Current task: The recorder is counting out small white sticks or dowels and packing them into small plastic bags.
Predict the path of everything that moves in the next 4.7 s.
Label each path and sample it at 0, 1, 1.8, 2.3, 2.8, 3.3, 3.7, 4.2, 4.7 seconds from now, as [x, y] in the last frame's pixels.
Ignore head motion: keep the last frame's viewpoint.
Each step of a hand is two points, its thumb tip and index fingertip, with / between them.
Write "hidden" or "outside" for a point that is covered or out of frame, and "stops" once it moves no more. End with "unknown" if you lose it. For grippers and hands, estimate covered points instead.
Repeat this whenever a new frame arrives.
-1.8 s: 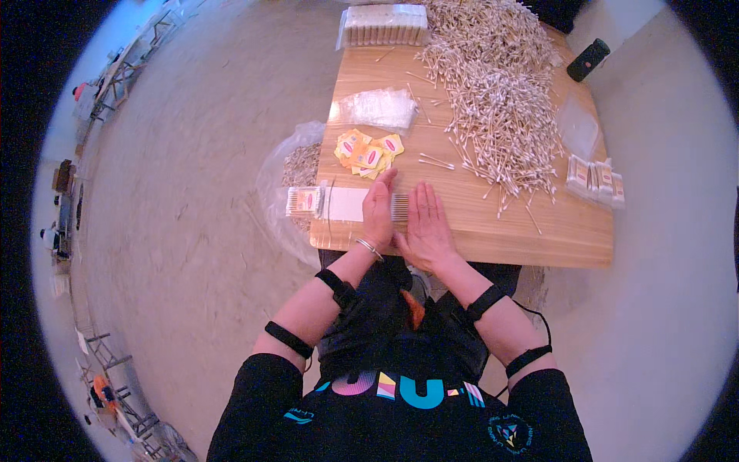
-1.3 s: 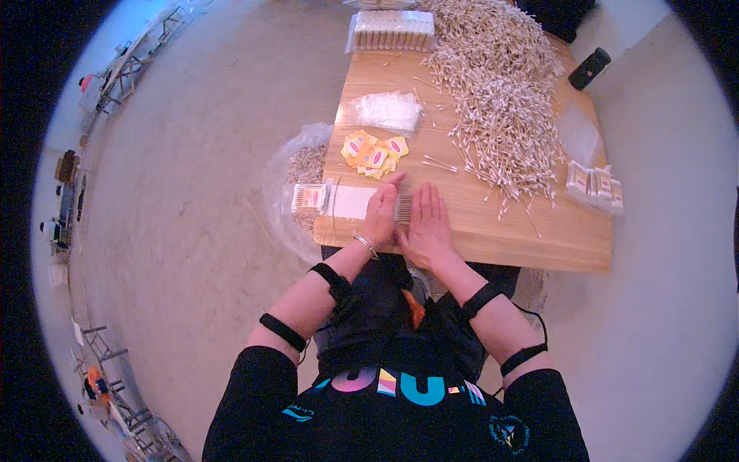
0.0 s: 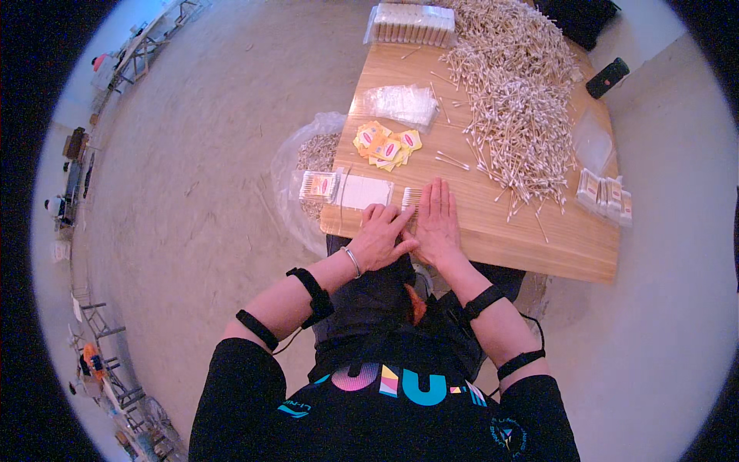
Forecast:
left hand: [414, 244]/[413, 208] [419, 234]/[414, 200] [413, 223]/[412, 195] [406, 215]/[409, 189] [402, 227]/[403, 201] [415, 249]/[415, 215] [416, 248]/[411, 210] [417, 245]/[411, 207] [418, 241]/[410, 203]

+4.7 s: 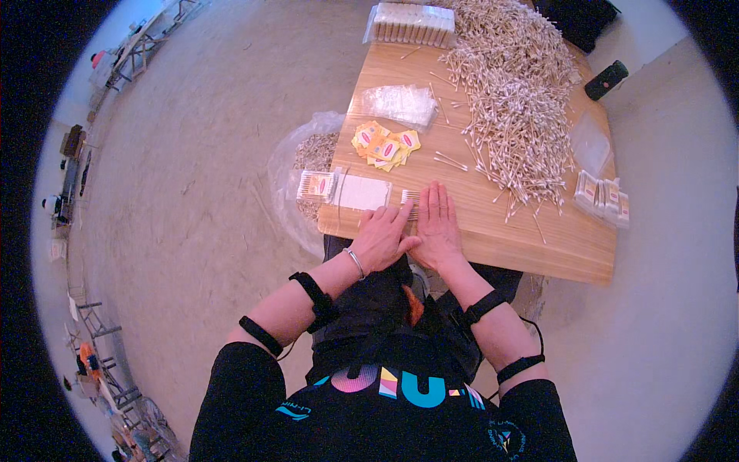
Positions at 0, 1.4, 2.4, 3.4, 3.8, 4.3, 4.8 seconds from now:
bunch of cotton swabs: [413, 204] [414, 205] [367, 196] [345, 190] hidden hidden hidden
left hand: [416, 241]/[408, 203] [409, 221]/[405, 193] [353, 180]/[359, 167] [312, 177]/[317, 171] [309, 175]/[320, 169] [312, 173]/[321, 167] [311, 166]/[327, 161]
right hand: [407, 231]/[428, 188] [405, 226]/[429, 187] [361, 217]/[383, 183] [334, 212]/[363, 175] unknown

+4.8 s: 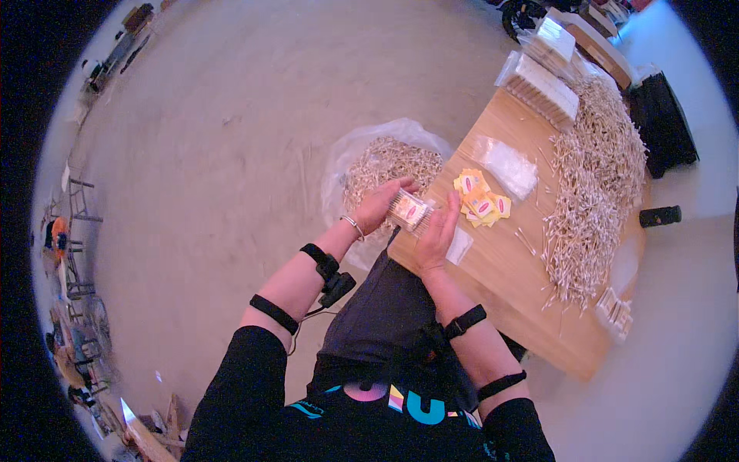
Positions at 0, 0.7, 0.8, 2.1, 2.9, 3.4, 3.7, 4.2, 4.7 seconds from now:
small labeled plastic bag of cotton swabs: [409, 209] [404, 206] [405, 203] [397, 202] [402, 204] [410, 197] [397, 188] [412, 198] [474, 239]
left hand: [400, 180]/[413, 179] [378, 202]/[390, 213] [391, 202]/[399, 213] [412, 205]/[411, 205] [401, 186]/[404, 187] [415, 192]/[409, 203] [403, 184]/[395, 192] [409, 179]/[408, 182] [486, 232]/[483, 233]
right hand: [436, 211]/[451, 193] [419, 203]/[429, 185] [420, 205]/[431, 185] [409, 196]/[416, 181] [411, 200]/[422, 182] [411, 202]/[429, 181] [391, 191]/[417, 173] [441, 186]/[433, 174] [496, 228]/[494, 234]

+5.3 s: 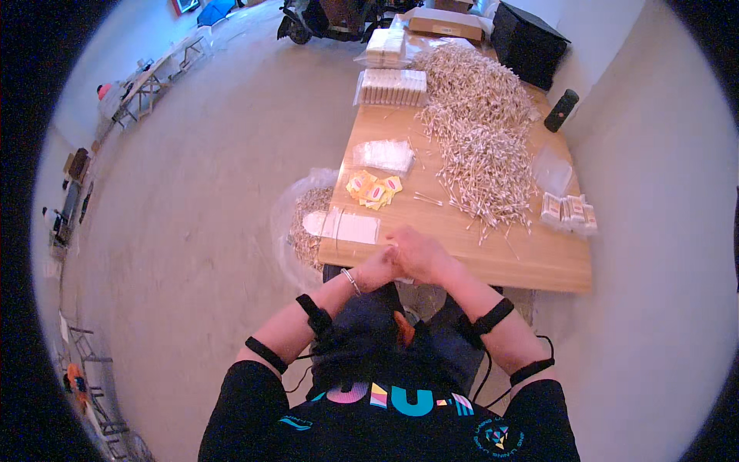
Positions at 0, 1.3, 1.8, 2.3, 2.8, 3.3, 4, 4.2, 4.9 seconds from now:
left hand: [414, 271]/[418, 263] [408, 261]/[413, 253] [415, 258]/[420, 249] [413, 243]/[412, 235] [409, 247]/[409, 250] [402, 250]/[401, 237] [404, 255]/[406, 241] [402, 259]/[404, 245] [401, 252]/[403, 245]
right hand: [390, 252]/[391, 241] [422, 226]/[423, 219] [419, 226]/[420, 229] [421, 240]/[422, 240] [416, 252]/[419, 255] [418, 247]/[419, 245] [410, 252]/[413, 242] [410, 257]/[412, 249] [425, 256]/[425, 248]

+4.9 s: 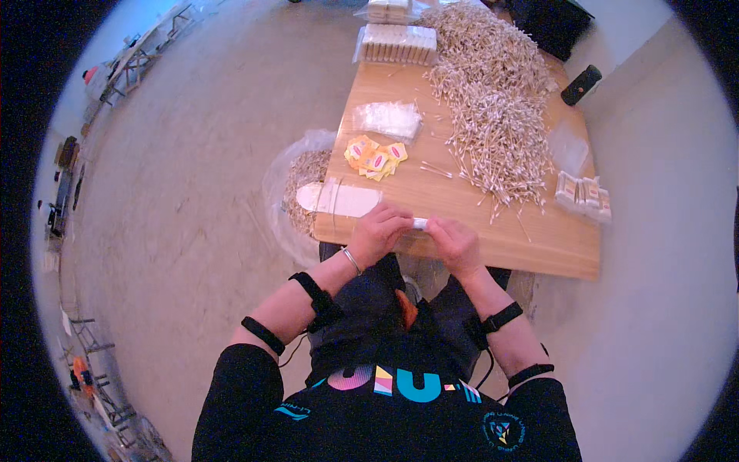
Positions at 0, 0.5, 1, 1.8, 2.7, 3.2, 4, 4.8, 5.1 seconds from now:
small labeled plastic bag of cotton swabs: [418, 225] [412, 224] [413, 216] [414, 217] [418, 216] [420, 213] [419, 220] [422, 216] [473, 180]
left hand: [406, 229]/[408, 222] [410, 228]/[411, 213] [405, 217]/[410, 208] [411, 212]/[406, 211] [414, 213]/[410, 206] [415, 218]/[412, 203] [409, 214]/[411, 207] [413, 210]/[411, 206] [404, 205]/[399, 202]
right hand: [431, 233]/[432, 226] [416, 228]/[418, 213] [425, 219]/[419, 207] [419, 213]/[420, 211] [423, 208]/[424, 209] [421, 217]/[423, 212] [421, 215]/[422, 212] [429, 213]/[431, 209] [490, 189]/[490, 190]

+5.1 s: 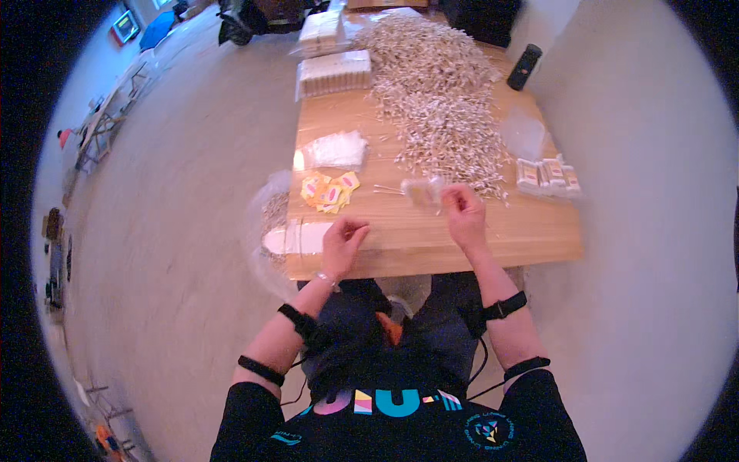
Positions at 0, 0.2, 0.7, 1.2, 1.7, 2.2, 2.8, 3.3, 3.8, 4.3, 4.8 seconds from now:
small labeled plastic bag of cotton swabs: [423, 192] [514, 168] [529, 174] stops
empty clear plastic bag: hidden hidden hidden hidden [334, 153] [350, 145] [354, 141] [349, 157] [308, 195] [295, 203] [294, 232]
left hand: [365, 230]/[361, 228] [357, 240]/[354, 240] [356, 242]/[352, 243] [366, 241]/[361, 240] [369, 245]/[365, 242] [371, 242]/[367, 239] [344, 223]/[341, 221] [351, 246]/[347, 244] [312, 213]/[319, 211] [298, 221]/[295, 218] [290, 228]/[288, 228]
right hand: [444, 196]/[445, 197] [510, 181]/[515, 182] [527, 190]/[530, 190] [367, 158]/[365, 149] [347, 167]/[343, 156] [356, 132]/[360, 132] [361, 131]/[372, 134] [355, 153]/[360, 150] [319, 187]/[326, 196] [314, 215]/[318, 219] [303, 229]/[311, 228]

